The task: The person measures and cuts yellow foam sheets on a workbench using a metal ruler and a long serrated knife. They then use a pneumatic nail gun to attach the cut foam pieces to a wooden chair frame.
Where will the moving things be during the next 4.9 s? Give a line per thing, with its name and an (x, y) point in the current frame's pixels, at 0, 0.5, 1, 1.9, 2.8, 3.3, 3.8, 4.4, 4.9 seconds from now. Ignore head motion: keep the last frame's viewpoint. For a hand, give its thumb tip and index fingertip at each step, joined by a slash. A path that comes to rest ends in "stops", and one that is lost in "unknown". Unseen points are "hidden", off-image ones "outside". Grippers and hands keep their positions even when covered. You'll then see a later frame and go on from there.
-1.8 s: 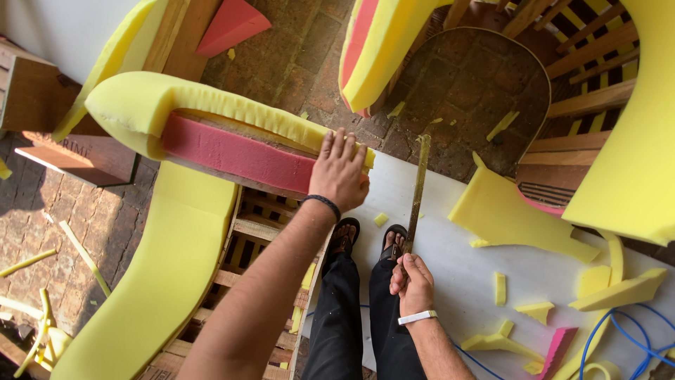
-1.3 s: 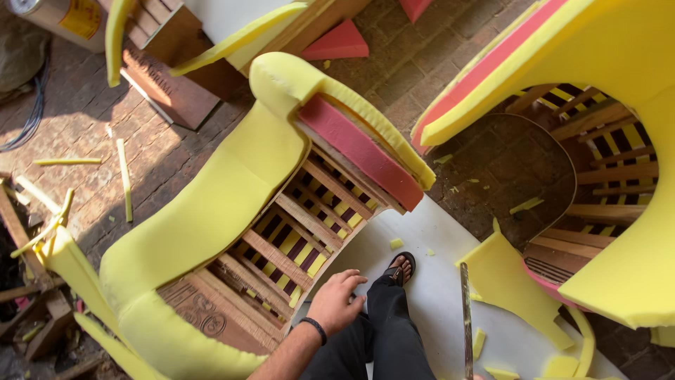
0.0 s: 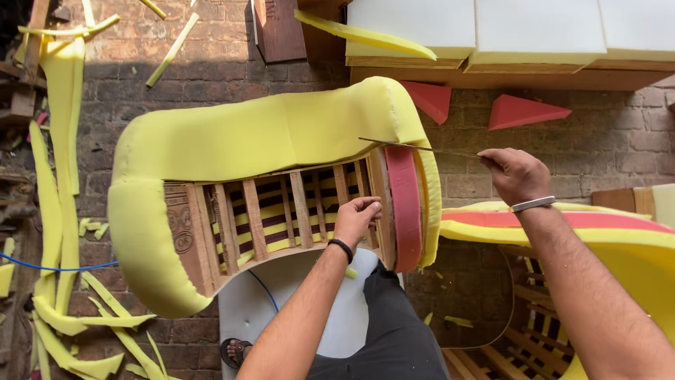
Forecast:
long serrated saw blade: (422, 148) (410, 138) (417, 138) (467, 150) (68, 253) outside outside outside outside
small yellow foam sliver: hidden hidden hidden (391, 189) (73, 377) outside hidden hidden hidden
left hand: (379, 200)/(382, 197) (399, 155)/(393, 152) (397, 160)/(391, 160) (382, 195)/(378, 193) outside outside outside outside outside
right hand: (484, 158)/(484, 153) (455, 138)/(454, 137) (451, 137)/(454, 138) (516, 157)/(515, 155) (190, 271)/(189, 266) (97, 262)/(101, 256) outside/(1, 168) outside outside

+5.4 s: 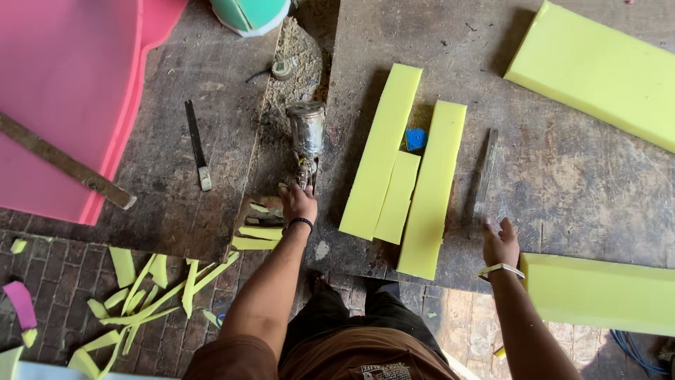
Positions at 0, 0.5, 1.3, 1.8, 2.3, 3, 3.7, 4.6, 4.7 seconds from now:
glue spray gun with metal cup: (306, 142) (327, 144) outside outside outside (664, 320) outside outside outside
blue air hose: (222, 328) (233, 346) (441, 368) outside outside (451, 365) (293, 329) outside outside
left hand: (313, 180)/(298, 183) (336, 221)/(330, 207) (405, 368)/(395, 353) outside outside outside/(450, 367) outside outside outside
right hand: (484, 215)/(506, 212) (328, 216)/(350, 174) (629, 367)/(645, 355) outside outside (595, 346)/(595, 318) outside outside outside

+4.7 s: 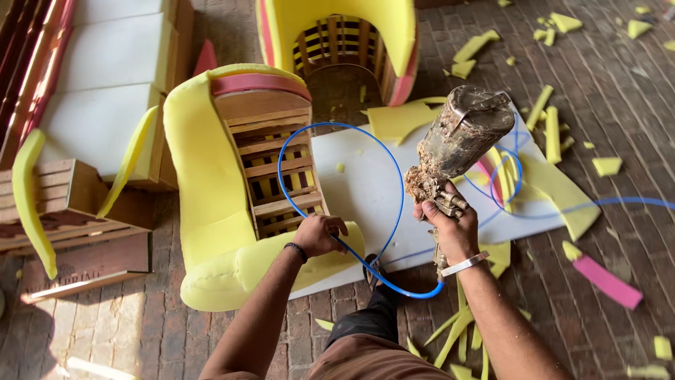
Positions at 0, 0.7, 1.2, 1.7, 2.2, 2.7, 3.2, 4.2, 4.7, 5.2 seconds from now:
glue spray gun with metal cup: (456, 148) (333, 59) (289, 52) (293, 52) (333, 61) (346, 71) (296, 51) (288, 16) (327, 24) (333, 16)
blue air hose: (374, 274) (345, 198) (326, 186) (324, 190) (341, 183) (350, 185) (333, 183) (339, 146) (361, 142) (368, 118)
left hand: (343, 254)/(342, 235) (310, 215)/(299, 211) (300, 207)/(291, 205) (298, 208)/(288, 206) (314, 199)/(305, 195) (322, 201)/(312, 196) (305, 206)/(293, 204) (319, 170)/(306, 170) (335, 165)/(322, 163) (341, 137)/(330, 134)
right hand: (425, 202)/(427, 185) (332, 100)/(332, 93) (295, 92)/(293, 87) (297, 92)/(296, 86) (333, 98)/(333, 94) (345, 106)/(345, 97) (301, 89)/(300, 84) (301, 56)/(299, 53) (334, 60)/(334, 59) (341, 49)/(339, 49)

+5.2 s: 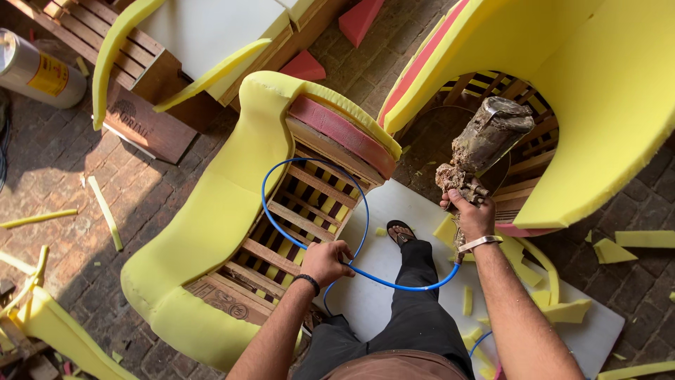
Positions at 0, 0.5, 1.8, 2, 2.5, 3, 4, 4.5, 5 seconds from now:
glue spray gun with metal cup: (481, 148) (462, 118) (448, 88) (444, 82) (422, 54) (396, 44) (346, 55) (360, 74) (409, 93)
blue air hose: (399, 286) (440, 255) (450, 237) (448, 234) (437, 217) (429, 208) (401, 211) (412, 222) (433, 232)
left hand: (354, 277)/(351, 260) (400, 260)/(390, 246) (416, 249)/(401, 239) (416, 246)/(401, 236) (408, 236)/(391, 228) (399, 230)/(382, 223) (377, 236)/(359, 232) (384, 243)/(367, 237) (394, 247)/(378, 237)
right hand: (451, 190)/(450, 185) (454, 162)/(454, 159) (450, 137)/(445, 118) (446, 132)/(441, 112) (428, 112)/(423, 95) (405, 99)/(400, 85) (365, 109)/(358, 89) (378, 125)/(375, 102) (415, 138)/(409, 120)

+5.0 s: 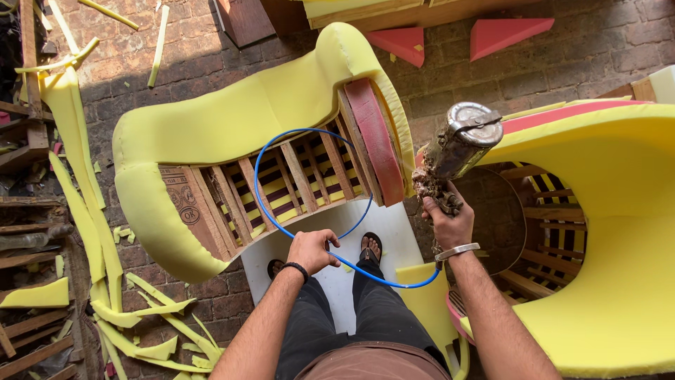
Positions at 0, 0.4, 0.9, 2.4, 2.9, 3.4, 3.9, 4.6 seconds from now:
glue spray gun with metal cup: (456, 153) (460, 191) (426, 101) (465, 89) (465, 63) (468, 141) (455, 185) (428, 179)
blue air hose: (380, 280) (384, 304) (384, 258) (379, 248) (380, 233) (391, 271) (389, 301) (382, 311)
left hand: (340, 266)/(335, 247) (346, 282)/(344, 261) (344, 261)/(336, 245) (344, 254)/(334, 240) (344, 240)/(334, 228) (352, 264)/(345, 246) (354, 286)/(352, 266) (341, 300)/(339, 277)
right hand: (427, 196)/(437, 177) (433, 226)/(444, 210) (411, 153)/(423, 132) (436, 140)/(439, 139) (431, 121)/(434, 116) (439, 184)/(444, 174) (433, 221)/(440, 211) (411, 224)/(423, 204)

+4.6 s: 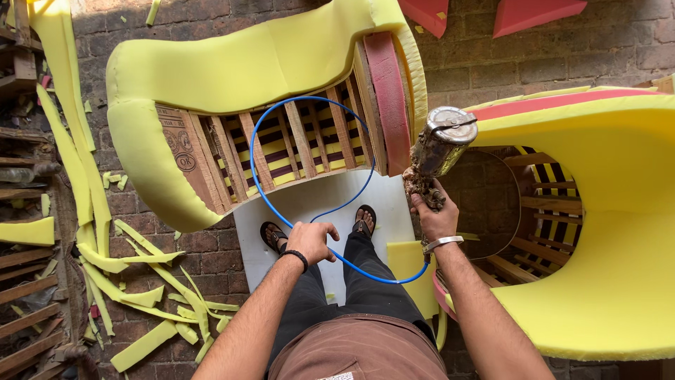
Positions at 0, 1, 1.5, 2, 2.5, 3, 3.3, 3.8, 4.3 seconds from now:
glue spray gun with metal cup: (439, 150) (440, 19) (391, 60) (33, 163) outside outside outside outside outside
blue air hose: (374, 278) (358, 223) (315, 246) (115, 334) outside outside outside outside outside
left hand: (335, 262)/(334, 241) (316, 233)/(305, 216) (278, 249)/(269, 231) (99, 335)/(99, 309) outside outside outside outside outside
right hand: (415, 195)/(429, 176) (406, 97)/(422, 71) (376, 121)/(387, 101) (115, 200)/(122, 172) outside outside outside outside outside

